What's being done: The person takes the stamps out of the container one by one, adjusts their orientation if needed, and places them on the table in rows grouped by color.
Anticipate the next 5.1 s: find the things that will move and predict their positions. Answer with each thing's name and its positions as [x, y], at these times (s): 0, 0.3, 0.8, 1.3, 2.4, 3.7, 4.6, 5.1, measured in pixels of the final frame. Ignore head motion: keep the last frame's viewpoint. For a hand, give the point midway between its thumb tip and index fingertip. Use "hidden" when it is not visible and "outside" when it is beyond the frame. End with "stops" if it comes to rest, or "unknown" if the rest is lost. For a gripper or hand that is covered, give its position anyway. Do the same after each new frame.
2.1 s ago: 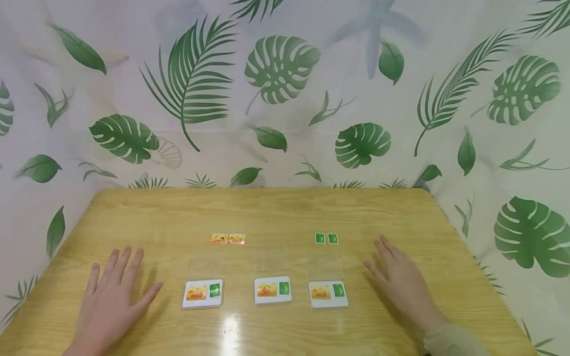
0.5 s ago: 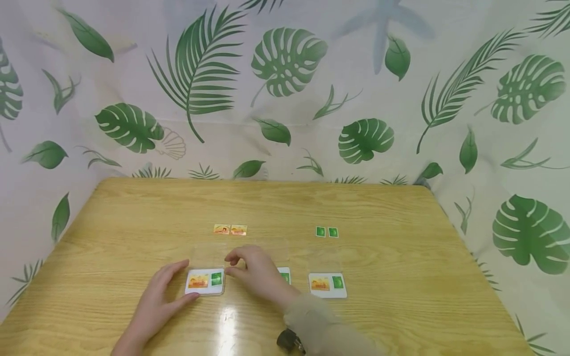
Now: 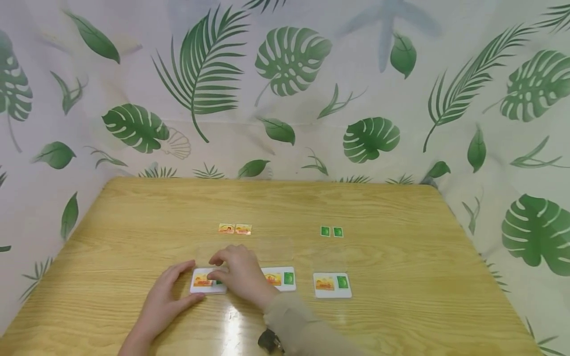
orange-yellow stamp: [203, 281] [203, 281] [202, 281] [201, 282] [200, 280] [210, 231] stops
right hand: [224, 262] [220, 265] [219, 270] [218, 271] [219, 271] [226, 222] stops

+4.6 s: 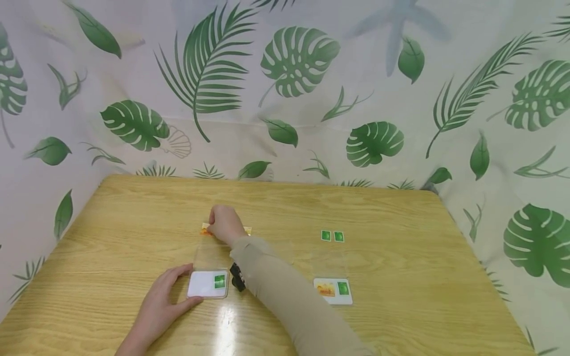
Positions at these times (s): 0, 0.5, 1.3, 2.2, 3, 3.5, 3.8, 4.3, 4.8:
right hand: [226, 222] [223, 224] [223, 224] [225, 222] [227, 263] [231, 270] [232, 272] [236, 273] [238, 271]

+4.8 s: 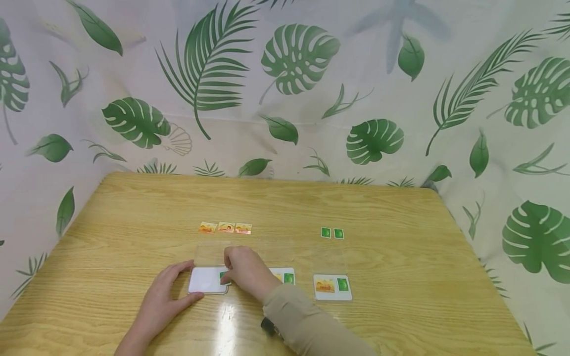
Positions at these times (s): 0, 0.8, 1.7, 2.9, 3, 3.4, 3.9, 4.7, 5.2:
green stamp: [224, 278] [224, 277] [227, 273] [304, 232] [306, 232] [314, 231] stops
right hand: [239, 268] [236, 269] [240, 260] [309, 224] [312, 224] [319, 223] stops

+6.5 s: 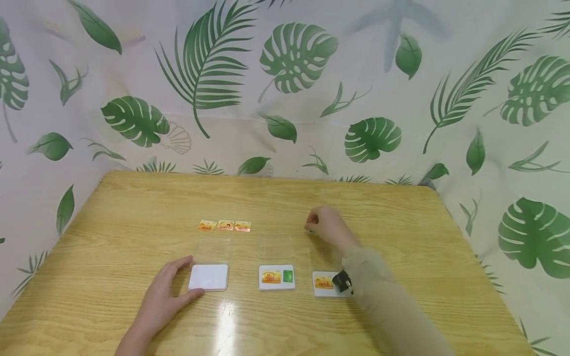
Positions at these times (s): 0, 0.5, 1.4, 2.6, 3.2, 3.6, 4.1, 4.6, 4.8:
orange-yellow stamp: [271, 277] [271, 277] [271, 277] [270, 277] [269, 273] [270, 271] [270, 271] [270, 270] [270, 264]
left hand: [215, 266] [232, 258] [274, 261] [275, 266] stops
right hand: [314, 223] [295, 237] [279, 261] [278, 267] [277, 264] [277, 262] [278, 261] [276, 259] [276, 254]

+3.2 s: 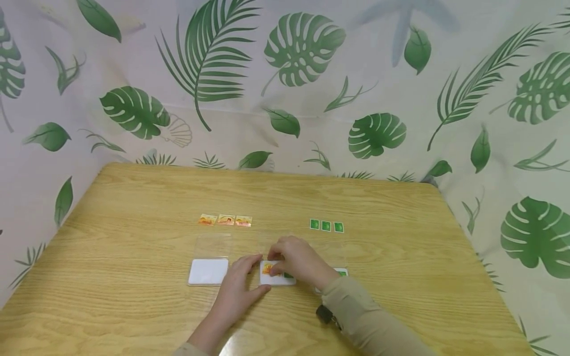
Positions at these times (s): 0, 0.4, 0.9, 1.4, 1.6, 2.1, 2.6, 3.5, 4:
orange-yellow stamp: [271, 269] [271, 267] [272, 267] [271, 266] [272, 260] [268, 239] [260, 222] stops
right hand: [279, 259] [279, 258] [279, 257] [277, 255] [278, 250] [274, 228] [268, 213] stops

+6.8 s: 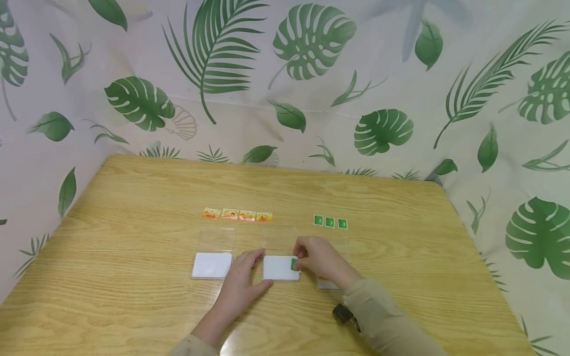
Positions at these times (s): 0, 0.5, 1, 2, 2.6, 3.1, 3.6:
green stamp: [296, 264] [297, 263] [308, 254] [348, 225] [354, 224] stops
right hand: [302, 256] [303, 255] [312, 242] [350, 216] [355, 216] stops

